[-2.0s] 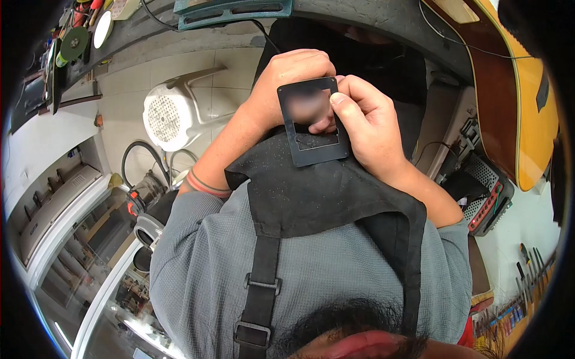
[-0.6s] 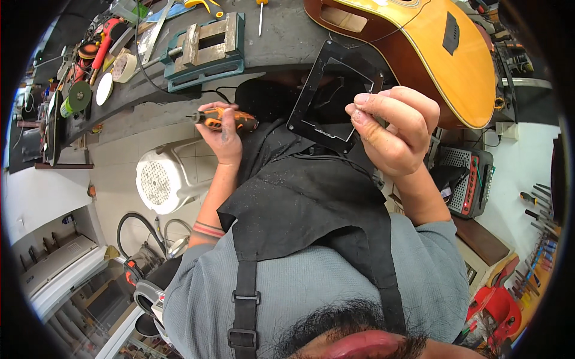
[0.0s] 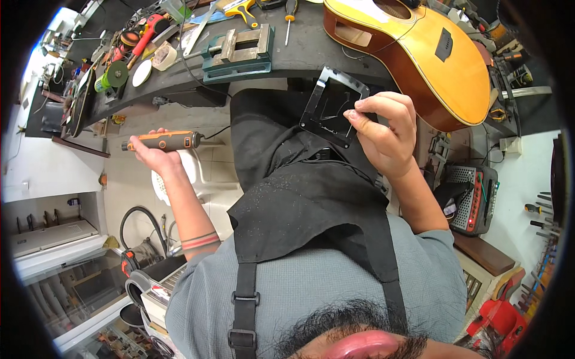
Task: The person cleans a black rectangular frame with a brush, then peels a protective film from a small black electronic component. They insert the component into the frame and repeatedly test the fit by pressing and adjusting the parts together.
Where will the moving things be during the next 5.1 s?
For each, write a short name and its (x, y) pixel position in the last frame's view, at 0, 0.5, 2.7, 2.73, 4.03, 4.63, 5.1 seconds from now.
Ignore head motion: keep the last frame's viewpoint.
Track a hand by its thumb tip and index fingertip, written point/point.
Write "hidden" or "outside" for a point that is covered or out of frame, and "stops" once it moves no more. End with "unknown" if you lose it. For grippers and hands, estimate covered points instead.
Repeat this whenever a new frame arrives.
black rectangular frame: (334, 107) (316, 149) (255, 119) (254, 119) (241, 125) stops
orange and gray rotary tool: (164, 141) (166, 167) (239, 119) (238, 118) (248, 121) stops
left hand: (133, 136)/(139, 139) (143, 146)/(153, 143) (252, 109)/(247, 108) (252, 108)/(246, 108) (267, 113)/(256, 111) stops
right hand: (345, 117)/(354, 118) (330, 156)/(332, 151) (270, 118)/(268, 102) (270, 116)/(268, 101) (255, 120)/(255, 110) stops

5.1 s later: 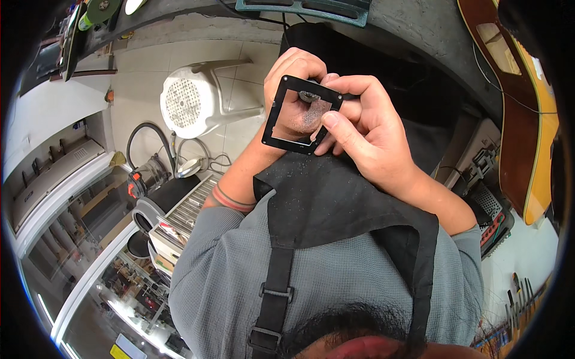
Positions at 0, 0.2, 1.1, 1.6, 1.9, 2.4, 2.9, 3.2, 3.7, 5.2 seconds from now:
left hand: (342, 94)/(321, 78) (346, 99)/(323, 79) (342, 92)/(321, 80) (336, 76)/(319, 76) (335, 74)/(319, 76) (338, 76)/(322, 77) (334, 74)/(318, 76) (334, 75)/(318, 76) unknown

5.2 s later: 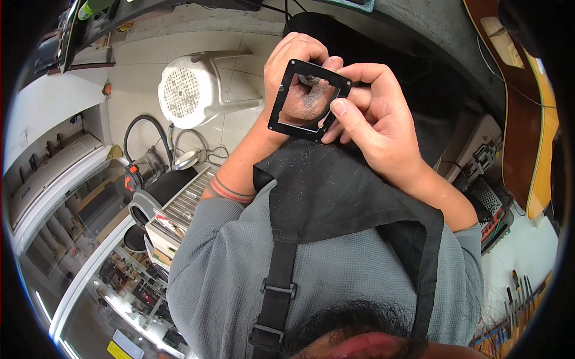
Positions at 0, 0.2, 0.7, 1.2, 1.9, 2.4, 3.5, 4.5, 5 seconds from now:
left hand: (341, 63)/(323, 62) (345, 66)/(327, 64) (348, 85)/(328, 66) (343, 65)/(324, 63) (347, 69)/(328, 67) (348, 79)/(328, 66) (344, 65)/(325, 63) (345, 66)/(327, 65) (340, 62)/(322, 61)

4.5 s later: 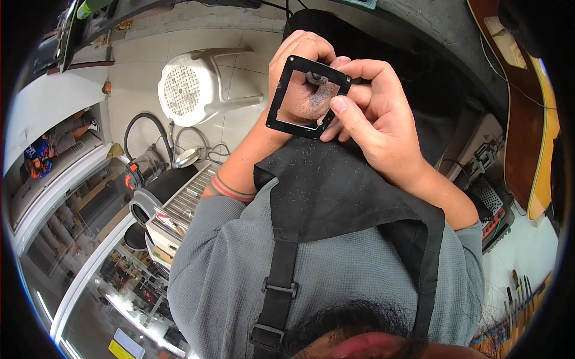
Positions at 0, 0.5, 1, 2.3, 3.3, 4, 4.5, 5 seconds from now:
black rectangular frame: (308, 97) (309, 96) (310, 96) (310, 95) (308, 95) (310, 94) (336, 95) (364, 116)
orange and gray rotary tool: (316, 78) (309, 76) (309, 75) hidden (316, 77) (311, 74) (292, 57) (221, 51)
right hand: (336, 100)/(338, 72) (338, 100)/(340, 72) (339, 100)/(340, 72) (339, 99)/(341, 71) (336, 99)/(340, 72) (337, 99)/(341, 71) (372, 102)/(375, 65) (409, 130)/(411, 84)

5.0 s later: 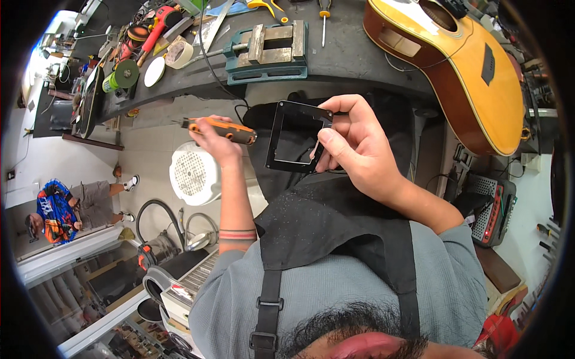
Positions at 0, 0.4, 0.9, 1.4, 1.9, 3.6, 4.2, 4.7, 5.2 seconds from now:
black rectangular frame: (299, 136) (335, 133) (377, 135) (365, 131) (353, 125) hidden hidden (224, 141) (258, 140)
orange and gray rotary tool: (220, 130) (182, 132) (161, 37) (185, 29) (160, 65) stops
yellow-handled paintbrush: (268, 7) (268, 7) (268, 7) (268, 7) (268, 7) (227, 172) (232, 147) (245, 160) (256, 168)
left hand: (200, 121)/(203, 119) (151, 133)/(160, 122) (170, 42)/(155, 38) (191, 36)/(179, 25) (153, 117)/(165, 92) (246, 122)/(242, 122) (231, 143)/(236, 142) (225, 148)/(226, 139) (242, 156)/(251, 155)
right hand: (324, 132)/(321, 110) (362, 125)/(359, 107) (391, 120)/(382, 114) (367, 116)/(357, 115) (350, 109)/(339, 110) (246, 156)/(227, 161) (258, 139)/(234, 148) (269, 139)/(258, 138) (254, 146)/(249, 138)

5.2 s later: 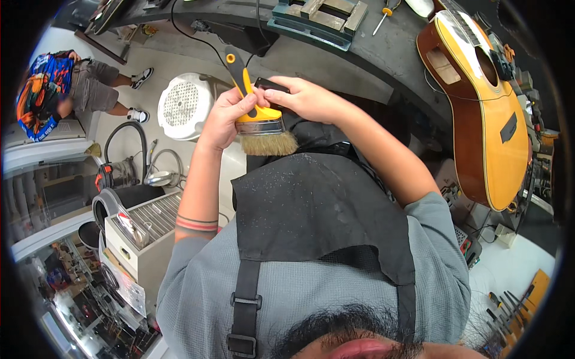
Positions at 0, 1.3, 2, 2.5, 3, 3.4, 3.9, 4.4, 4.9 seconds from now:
black rectangular frame: (272, 87) (328, 84) (358, 95) (372, 110) (330, 98) (321, 103) (317, 100) (316, 101) hidden
yellow-handled paintbrush: (255, 115) (286, 95) (297, 80) (281, 83) (254, 76) (275, 79) (287, 105) (232, 104) (257, 117)
left hand: (251, 94)/(259, 98) (273, 78)/(271, 78) (306, 88)/(306, 82) (280, 77)/(279, 78) (246, 73)/(249, 68) (274, 72)/(272, 68) (287, 93)/(286, 92) (241, 84)/(243, 86) (258, 108)/(254, 112)
right hand: (268, 90)/(263, 83) (331, 75)/(328, 82) (356, 91)/(352, 96) (388, 92)/(382, 110) (341, 70)/(318, 88) (326, 70)/(296, 84) (335, 62)/(292, 76) (340, 56)/(295, 74) (334, 168)/(311, 160)

